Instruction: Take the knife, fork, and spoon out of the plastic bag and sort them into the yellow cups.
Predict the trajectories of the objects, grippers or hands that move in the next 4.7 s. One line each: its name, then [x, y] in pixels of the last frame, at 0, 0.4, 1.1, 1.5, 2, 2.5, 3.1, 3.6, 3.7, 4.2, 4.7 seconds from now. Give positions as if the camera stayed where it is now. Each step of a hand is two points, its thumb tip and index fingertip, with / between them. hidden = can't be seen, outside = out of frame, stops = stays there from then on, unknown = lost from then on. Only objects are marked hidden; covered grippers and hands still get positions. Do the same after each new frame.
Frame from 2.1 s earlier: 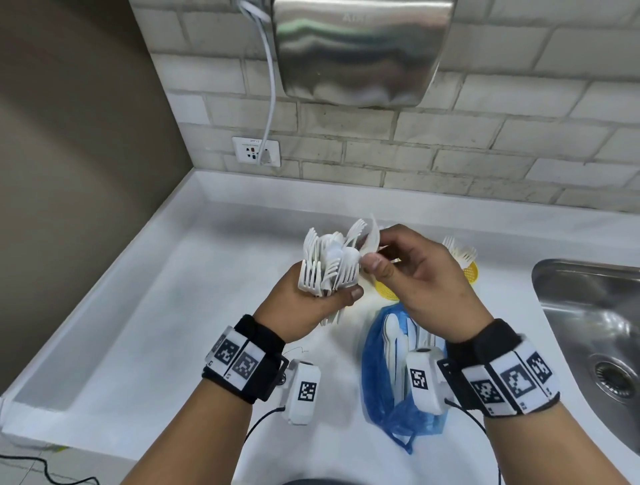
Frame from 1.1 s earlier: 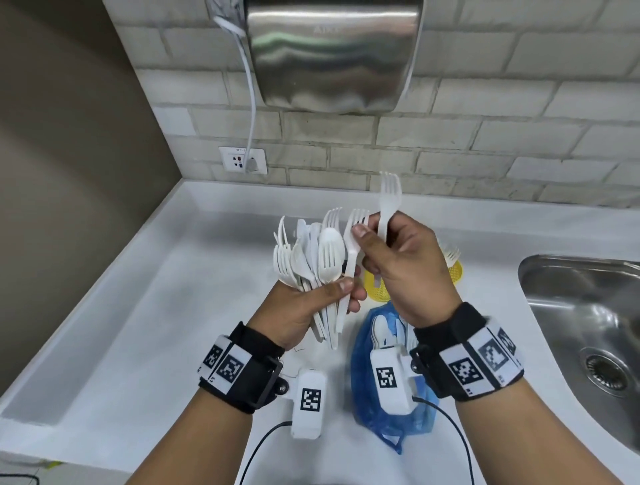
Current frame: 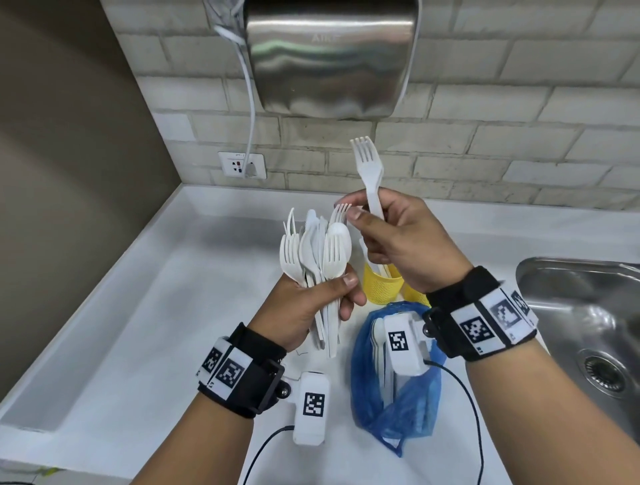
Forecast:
bundle of mixed white plastic cutlery: [318, 268] [313, 265] [315, 264] [315, 264] [317, 261] [323, 260] [324, 253] [327, 254] [326, 257] [320, 246] [321, 246]
bunch of white plastic forks: [374, 200] [408, 190] [408, 197] [397, 216] [383, 226] [383, 219] [381, 219] [404, 209] [414, 201] [401, 222] [396, 233]
left hand: [352, 274]/[351, 284] [342, 268]/[345, 268] [346, 266]/[346, 269] [352, 265]/[351, 266] [351, 261]/[363, 248] [355, 264]/[357, 265] [354, 261]/[356, 262] [356, 264]/[359, 269] [354, 267]/[355, 273] [341, 254]/[335, 265] [344, 255]/[334, 270]
right hand: [351, 211]/[340, 210] [376, 198]/[374, 202] [396, 196]/[386, 199] [392, 212]/[374, 234] [345, 245]/[359, 248] [347, 235]/[360, 251] [362, 227]/[354, 242] [392, 206]/[380, 226] [409, 198]/[392, 213] [383, 228]/[370, 227] [386, 235]/[382, 259]

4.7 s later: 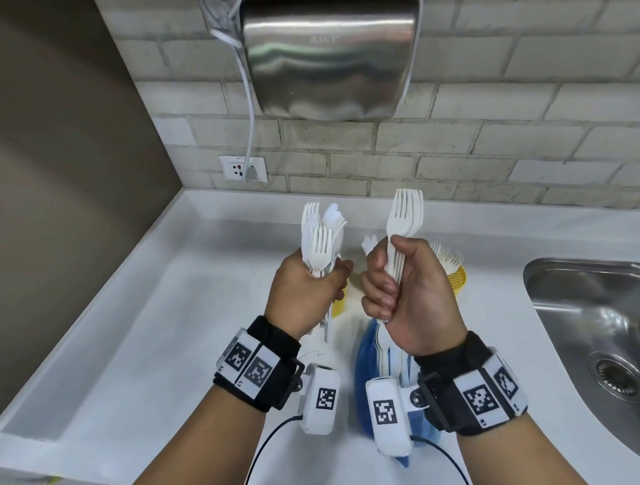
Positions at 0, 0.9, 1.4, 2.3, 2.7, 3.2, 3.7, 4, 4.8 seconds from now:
bundle of mixed white plastic cutlery: [322, 252] [325, 252] [326, 260] [314, 226] [305, 224] [289, 225] [302, 233] [321, 247] [322, 248]
bunch of white plastic forks: [399, 240] [362, 244] [441, 200] [369, 269] [361, 269] [356, 277] [356, 291] [363, 305] [376, 243]
left hand: [346, 261]/[336, 276] [346, 258]/[340, 257] [344, 280]/[338, 276] [347, 235]/[345, 243] [335, 233]/[335, 234] [326, 226]/[319, 227] [345, 242]/[334, 236] [359, 259]/[353, 254] [351, 262]/[348, 241]
right hand: [389, 242]/[384, 267] [335, 249]/[342, 250] [413, 191]/[414, 183] [369, 242]/[348, 275] [347, 266]/[329, 282] [328, 298]/[337, 305] [336, 283]/[330, 295] [346, 297]/[343, 288] [334, 253]/[339, 247]

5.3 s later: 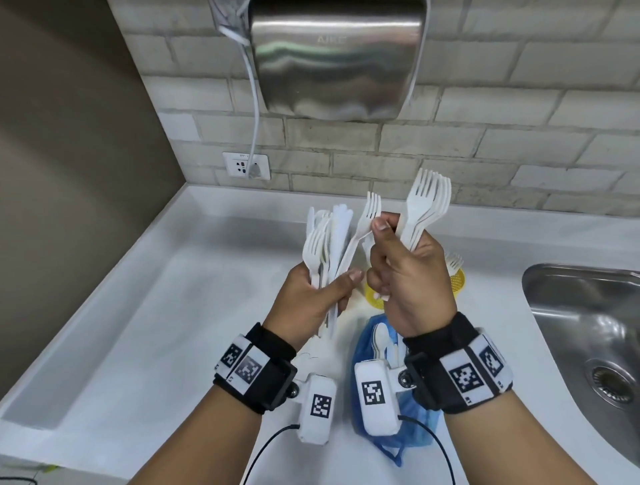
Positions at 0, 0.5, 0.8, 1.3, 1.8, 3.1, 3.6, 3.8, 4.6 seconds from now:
bundle of mixed white plastic cutlery: [328, 260] [333, 249] [347, 254] [340, 246] [339, 246] [342, 237] [344, 240] [345, 235] [338, 235]
bunch of white plastic forks: [417, 222] [391, 236] [396, 228] [458, 222] [406, 220] [446, 215] [434, 209] [428, 219] [402, 209]
left hand: [356, 269]/[346, 288] [355, 263]/[350, 248] [365, 270]/[361, 250] [361, 250]/[349, 240] [353, 252]/[345, 240] [359, 243]/[352, 254] [354, 259]/[357, 263] [350, 261]/[353, 265] [349, 244]/[342, 238]
right hand: [377, 223]/[378, 227] [354, 236]/[362, 256] [365, 229]/[353, 251] [412, 221]/[407, 226] [366, 227]/[367, 228] [412, 204]/[416, 193] [376, 195]/[382, 204] [375, 205]/[375, 246] [365, 214]/[364, 212]

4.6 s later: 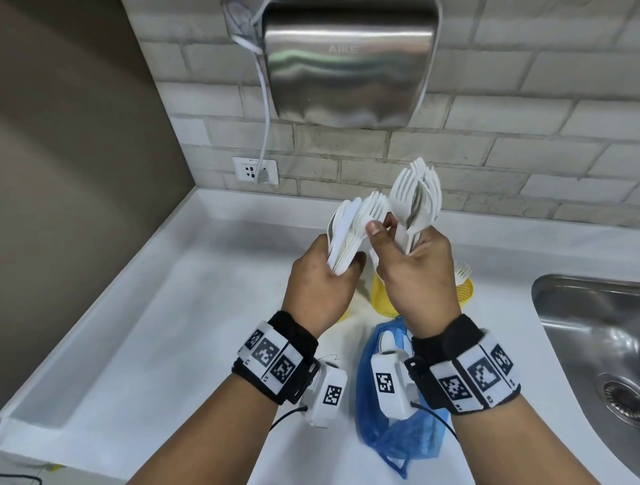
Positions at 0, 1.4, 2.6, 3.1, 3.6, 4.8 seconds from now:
bundle of mixed white plastic cutlery: [346, 242] [341, 268] [363, 269] [361, 265] [362, 262] [329, 259]
bunch of white plastic forks: [412, 218] [441, 224] [459, 221] [432, 234] [438, 235] [497, 235]
left hand: [357, 251]/[350, 245] [372, 263]/[385, 267] [344, 271]/[364, 243] [325, 275]/[346, 249] [328, 270]/[341, 250] [350, 263]/[360, 275]
right hand: [374, 223]/[373, 221] [387, 213]/[395, 238] [406, 222]/[409, 240] [391, 264]/[395, 267] [391, 259]/[398, 261] [458, 220]/[464, 239]

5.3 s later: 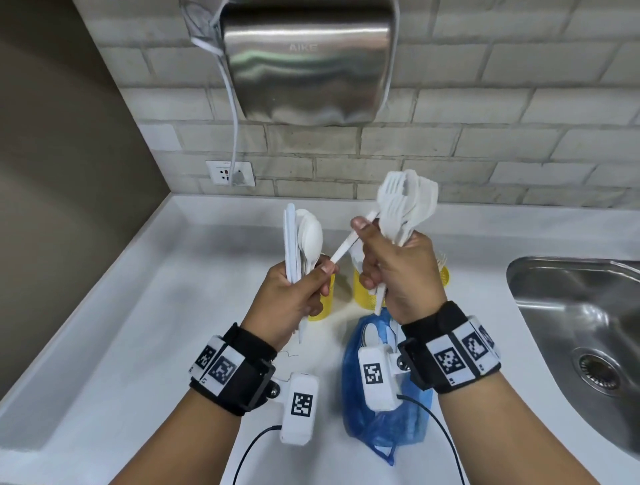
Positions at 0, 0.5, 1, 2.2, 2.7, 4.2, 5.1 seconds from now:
bundle of mixed white plastic cutlery: [300, 258] [304, 260] [312, 275] [345, 263] [353, 266] [398, 245] [398, 249]
bunch of white plastic forks: [400, 220] [401, 215] [382, 230] [459, 239] [487, 240] [410, 259] [459, 263]
left hand: [326, 265]/[332, 274] [329, 260]/[336, 265] [340, 265]/[358, 264] [375, 267]/[381, 270] [379, 266]/[380, 287] [431, 250]/[412, 278] [411, 261]/[422, 251]
right hand: [359, 222]/[370, 238] [367, 210]/[351, 238] [336, 238]/[343, 241] [425, 223]/[412, 252] [449, 242]/[456, 254] [422, 260]/[417, 246] [424, 254]/[433, 230]

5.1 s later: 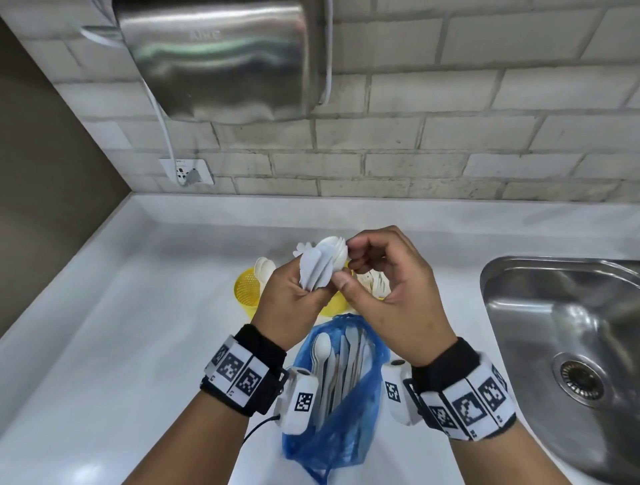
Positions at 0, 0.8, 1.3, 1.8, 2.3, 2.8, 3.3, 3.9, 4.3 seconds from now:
bundle of mixed white plastic cutlery: [321, 266] [324, 269] [320, 266] [318, 266] [322, 264] [324, 262] [322, 257] [331, 261] [335, 262]
white plastic spoons: hidden hidden hidden [381, 248] [374, 272] [370, 266] [370, 276] [394, 245] [381, 248]
left hand: [338, 278]/[344, 269] [336, 288]/[346, 270] [345, 274]/[338, 290] [339, 273]/[334, 291] [342, 268]/[345, 299] [346, 267]/[349, 286] [346, 261]/[358, 273] [352, 267]/[355, 284] [356, 270]/[356, 293]
right hand: [339, 275]/[349, 249] [338, 279]/[352, 261] [342, 266]/[348, 262] [415, 218]/[408, 227] [337, 255]/[341, 255] [347, 236]/[341, 270] [378, 249]/[369, 255] [402, 229]/[381, 243] [346, 245]/[347, 266]

